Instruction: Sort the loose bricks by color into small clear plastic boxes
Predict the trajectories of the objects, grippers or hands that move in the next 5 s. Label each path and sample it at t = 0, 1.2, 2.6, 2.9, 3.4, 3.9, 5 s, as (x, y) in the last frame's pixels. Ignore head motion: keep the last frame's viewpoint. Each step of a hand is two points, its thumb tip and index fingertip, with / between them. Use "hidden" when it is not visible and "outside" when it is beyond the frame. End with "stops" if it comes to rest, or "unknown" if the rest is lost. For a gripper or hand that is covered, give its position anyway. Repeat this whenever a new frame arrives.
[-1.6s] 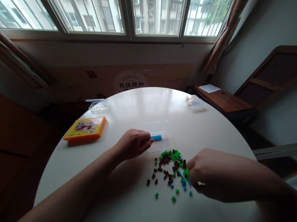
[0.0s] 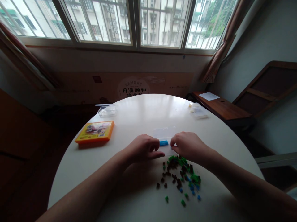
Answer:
left hand: (163, 156)/(155, 153) (163, 156)/(155, 153) (163, 154)/(156, 152) (163, 153)/(158, 153) (169, 173)/(178, 167) (169, 173)/(176, 174) (170, 183)/(183, 188)
right hand: (174, 147)/(172, 148) (171, 141)/(172, 144) (175, 141)/(173, 143) (191, 167)/(189, 174) (192, 165)/(187, 171) (200, 167)/(193, 173) (198, 182)/(196, 184)

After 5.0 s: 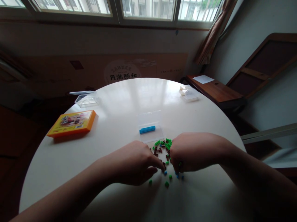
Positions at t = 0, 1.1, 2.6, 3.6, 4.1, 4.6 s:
small blue brick: hidden hidden (161, 145) (152, 128) (153, 126) (157, 129)
left hand: (152, 170)/(165, 174) (151, 167)/(160, 170) (158, 144)/(162, 144) (154, 129)/(159, 126) (153, 130)/(157, 124) (143, 135)/(135, 143)
right hand: (181, 167)/(179, 169) (177, 166)/(175, 170) (164, 143)/(163, 142) (156, 127)/(153, 127) (159, 126)/(155, 124) (159, 130)/(156, 130)

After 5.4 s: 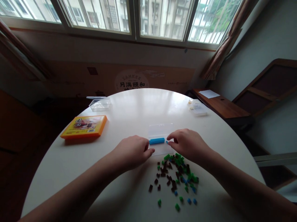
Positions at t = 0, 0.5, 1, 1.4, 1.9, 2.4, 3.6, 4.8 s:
left hand: (155, 150)/(146, 156) (154, 150)/(145, 156) (154, 151)/(145, 156) (154, 151)/(145, 156) (154, 151)/(146, 156) (154, 151)/(145, 156) (154, 146)/(142, 155) (152, 146)/(139, 155)
right hand: (169, 142)/(166, 141) (170, 142)/(167, 144) (170, 141)/(167, 142) (168, 140)/(165, 142) (168, 140)/(164, 142) (168, 139)/(165, 141) (187, 157)/(186, 166) (194, 176)/(189, 181)

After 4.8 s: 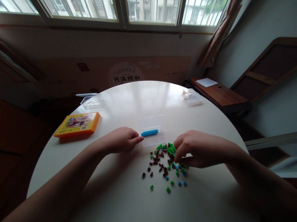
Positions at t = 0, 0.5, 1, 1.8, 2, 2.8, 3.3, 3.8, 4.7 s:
small blue brick: (177, 165) (177, 165) (177, 165) (175, 158) (175, 157) (164, 143) (158, 137) stops
right hand: (183, 163)/(177, 167) (187, 162)/(185, 169) (184, 163)/(179, 170) (179, 166)/(177, 172) (175, 161)/(171, 165) (161, 136)/(158, 137) (169, 153)/(164, 156) (171, 153)/(170, 158) (165, 150)/(163, 154)

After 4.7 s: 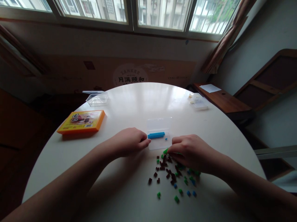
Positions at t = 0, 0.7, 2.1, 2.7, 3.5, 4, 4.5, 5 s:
right hand: (173, 154)/(171, 158) (173, 155)/(172, 158) (168, 140)/(166, 141) (168, 136)/(165, 137) stops

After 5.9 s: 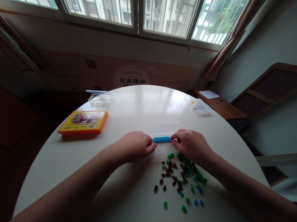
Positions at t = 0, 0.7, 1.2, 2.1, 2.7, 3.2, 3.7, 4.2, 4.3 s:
left hand: (157, 146)/(147, 153) (156, 146)/(146, 153) (156, 146)/(146, 153) (157, 145)/(146, 152) (157, 145)/(147, 152) (160, 143)/(148, 150) (169, 161)/(157, 165) (166, 154)/(154, 158) (166, 153)/(154, 157)
right hand: (173, 139)/(171, 141) (173, 139)/(171, 140) (173, 139)/(171, 141) (174, 139)/(172, 141) (174, 137)/(173, 139) (196, 155)/(192, 157) (216, 189)/(207, 200) (208, 188)/(205, 200) (207, 189)/(204, 199)

